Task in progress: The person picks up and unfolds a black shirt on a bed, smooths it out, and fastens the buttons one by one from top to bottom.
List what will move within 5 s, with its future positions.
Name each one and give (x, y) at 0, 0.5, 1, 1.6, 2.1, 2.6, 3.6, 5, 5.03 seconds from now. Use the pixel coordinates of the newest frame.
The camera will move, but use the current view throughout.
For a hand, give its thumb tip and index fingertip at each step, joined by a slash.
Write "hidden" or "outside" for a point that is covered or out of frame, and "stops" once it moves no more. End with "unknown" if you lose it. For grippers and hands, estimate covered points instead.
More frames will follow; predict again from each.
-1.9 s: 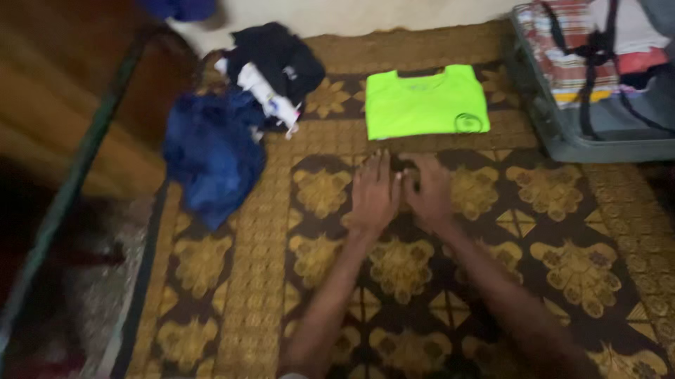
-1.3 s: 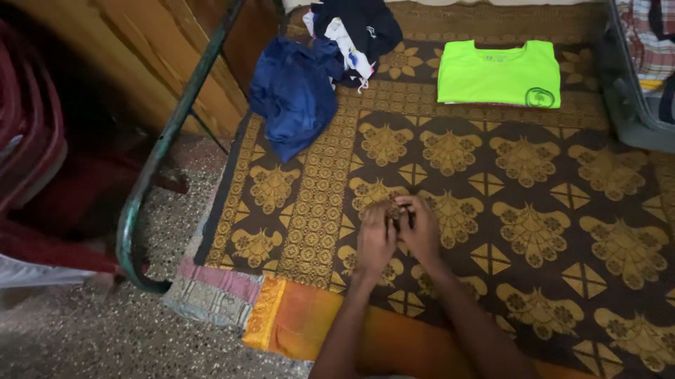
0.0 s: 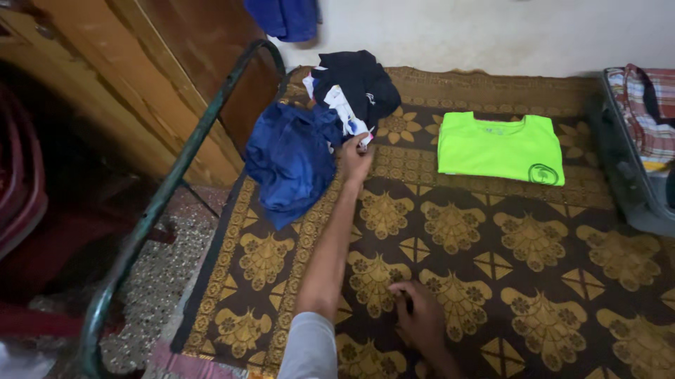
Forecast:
black button-up shirt: (361, 82) (361, 82) (358, 87) (397, 196) (393, 258) (386, 242) (466, 326) (542, 343) (535, 342)
white scarf with colorful spots: (342, 109) (342, 109) (342, 109) (368, 166) (350, 214) (339, 201) (382, 265) (330, 194) (331, 198)
left hand: (371, 147)/(366, 134) (366, 122)/(353, 122) (364, 109)/(358, 109) (407, 312)/(404, 307) outside (369, 355)/(363, 341) (362, 299)/(351, 276) (390, 247)/(386, 239) (403, 260)/(399, 252)
right hand: (397, 292)/(395, 288) (399, 292)/(394, 286) (398, 285)/(394, 287) (420, 297)/(431, 276) (409, 283)/(423, 264) (400, 246)/(402, 232) outside/(645, 377) (574, 366)/(593, 360) (577, 366)/(595, 360)

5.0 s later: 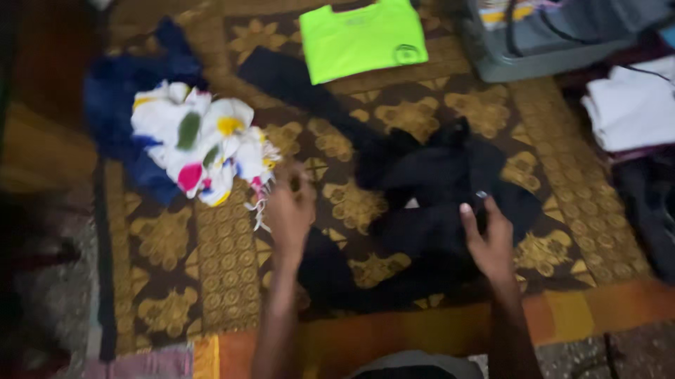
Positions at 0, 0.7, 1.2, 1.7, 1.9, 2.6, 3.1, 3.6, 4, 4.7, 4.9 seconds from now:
black button-up shirt: (432, 200) (389, 232) (367, 244) (390, 244) (384, 233) (411, 211) (382, 215) (386, 215) (380, 228) (378, 234) (387, 248)
white scarf with colorful spots: (200, 142) (226, 147) stops
left hand: (302, 178)/(297, 171) (315, 239)/(305, 218) (304, 290)/(256, 268) (362, 263)/(352, 236) (402, 251)/(381, 223) (255, 255)/(253, 254) (280, 275)/(290, 247) (327, 218)/(335, 210) (287, 252)/(288, 246) (287, 297)/(291, 287) (284, 316)/(286, 303)
right hand: (463, 205)/(476, 194) (353, 307)/(340, 294) (429, 235)/(419, 228) (461, 213)/(488, 186) (456, 208)/(467, 194) (581, 178)/(557, 154) (529, 216)/(512, 202) (456, 244)/(456, 223) (456, 273)/(453, 243) (454, 253)/(460, 246) (508, 260)/(511, 253)

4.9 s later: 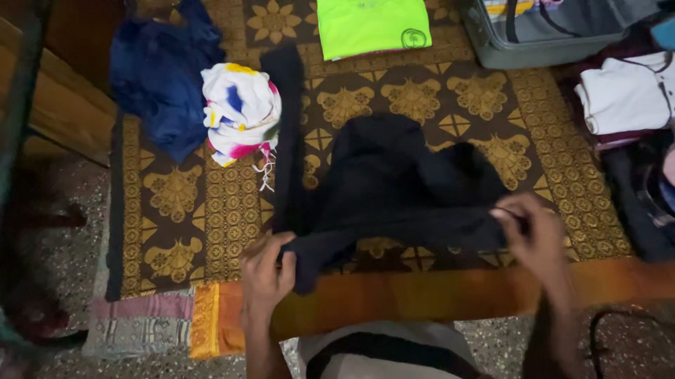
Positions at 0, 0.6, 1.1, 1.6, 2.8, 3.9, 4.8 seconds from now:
black button-up shirt: (385, 195) (414, 169) (368, 183) (365, 186) (355, 152) (378, 141) (362, 140)
left hand: (287, 248)/(289, 236) (220, 75)/(226, 73) (279, 124)/(274, 116) (305, 131)/(302, 122) (298, 63)/(282, 46) (417, 152)/(436, 137) (393, 139)/(385, 122)
right hand: (497, 214)/(501, 208) (588, 13)/outside (449, 91)/(450, 78) (401, 97)/(393, 80) (387, 68)/(385, 24) (545, 146)/(541, 143) (455, 160)/(449, 136)

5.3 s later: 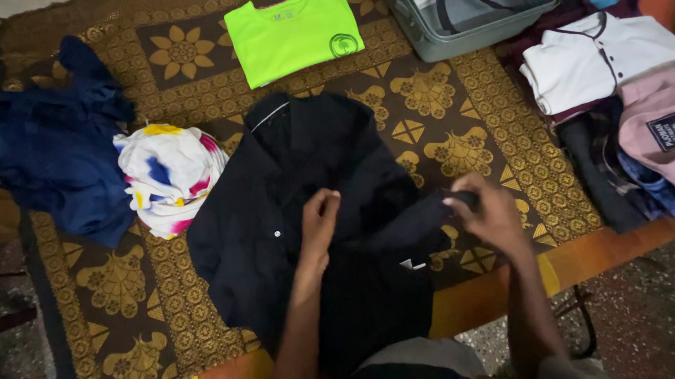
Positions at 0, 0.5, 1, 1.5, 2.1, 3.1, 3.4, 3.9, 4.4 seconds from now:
black button-up shirt: (322, 226) (324, 232) (322, 227) (327, 221) (356, 221) (317, 228) (313, 229) (310, 235) (320, 227)
left hand: (337, 194)/(342, 204) (286, 189)/(314, 180) (321, 208)/(331, 197) (346, 233)/(347, 223) (410, 264)/(410, 252) (229, 317)/(203, 320) (201, 326)/(194, 323) (272, 301)/(261, 287) (248, 301)/(234, 285)
right hand: (447, 203)/(456, 195) (411, 320)/(396, 311) (560, 180)/(555, 169) (422, 231)/(428, 212) (606, 210)/(605, 214) (273, 321)/(263, 284) (267, 311)/(255, 294) (285, 286)/(277, 257) (321, 259)/(312, 243)

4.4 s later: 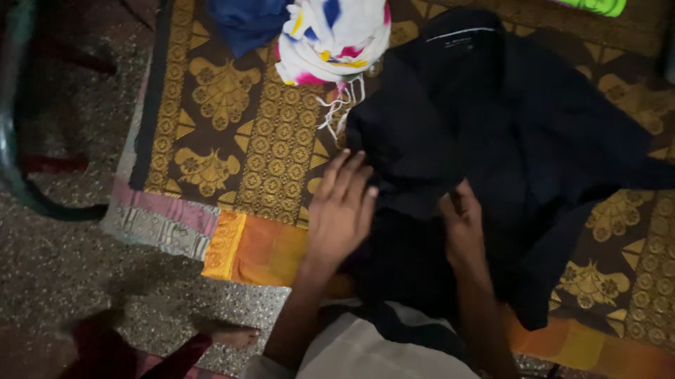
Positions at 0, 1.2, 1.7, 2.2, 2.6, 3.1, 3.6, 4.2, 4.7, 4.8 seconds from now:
black button-up shirt: (480, 168) (499, 183) (500, 183) (488, 175) (488, 178) (484, 176) (480, 177) (494, 184) (491, 186) (485, 177)
left hand: (369, 189)/(368, 166) (422, 212)/(416, 203) (372, 182)/(368, 185) (219, 159)/(205, 153) (328, 172)/(326, 165) (338, 156)/(299, 134) (335, 175)/(310, 147) (378, 209)/(358, 194) (373, 214)/(360, 220) (378, 217)/(373, 219)
right hand: (439, 195)/(440, 174) (475, 210)/(469, 207) (483, 201)/(464, 201) (471, 201)/(458, 197) (463, 206)/(456, 196) (452, 207)/(447, 195) (449, 210)/(444, 194) (440, 203)/(431, 183) (411, 214)/(410, 179) (402, 228)/(406, 190)

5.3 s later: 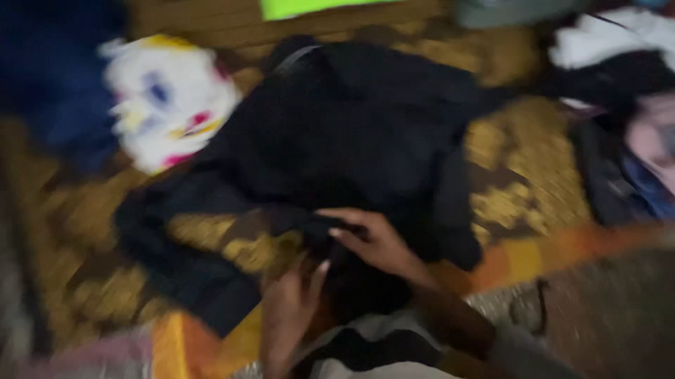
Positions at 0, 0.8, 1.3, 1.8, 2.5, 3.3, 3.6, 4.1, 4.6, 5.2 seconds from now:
black button-up shirt: (348, 168) (351, 179) (351, 184) (347, 181) (338, 180) (350, 179) (347, 179) (356, 181) (352, 182) (349, 179)
left hand: (322, 261)/(306, 254) (287, 282)/(276, 301) (296, 282)/(310, 286) (239, 185)/(211, 177) (254, 170)/(262, 144) (243, 75)/(239, 65) (243, 71)/(232, 60) (240, 134)/(228, 129) (248, 158)/(209, 148) (221, 135)/(211, 136)
right hand: (333, 233)/(319, 213) (338, 249)/(333, 210) (327, 257)/(315, 219) (327, 278)/(308, 242) (317, 271)/(303, 243) (332, 269)/(340, 264) (400, 232)/(391, 221) (408, 203)/(398, 189) (399, 204)/(390, 190) (401, 185)/(393, 177)

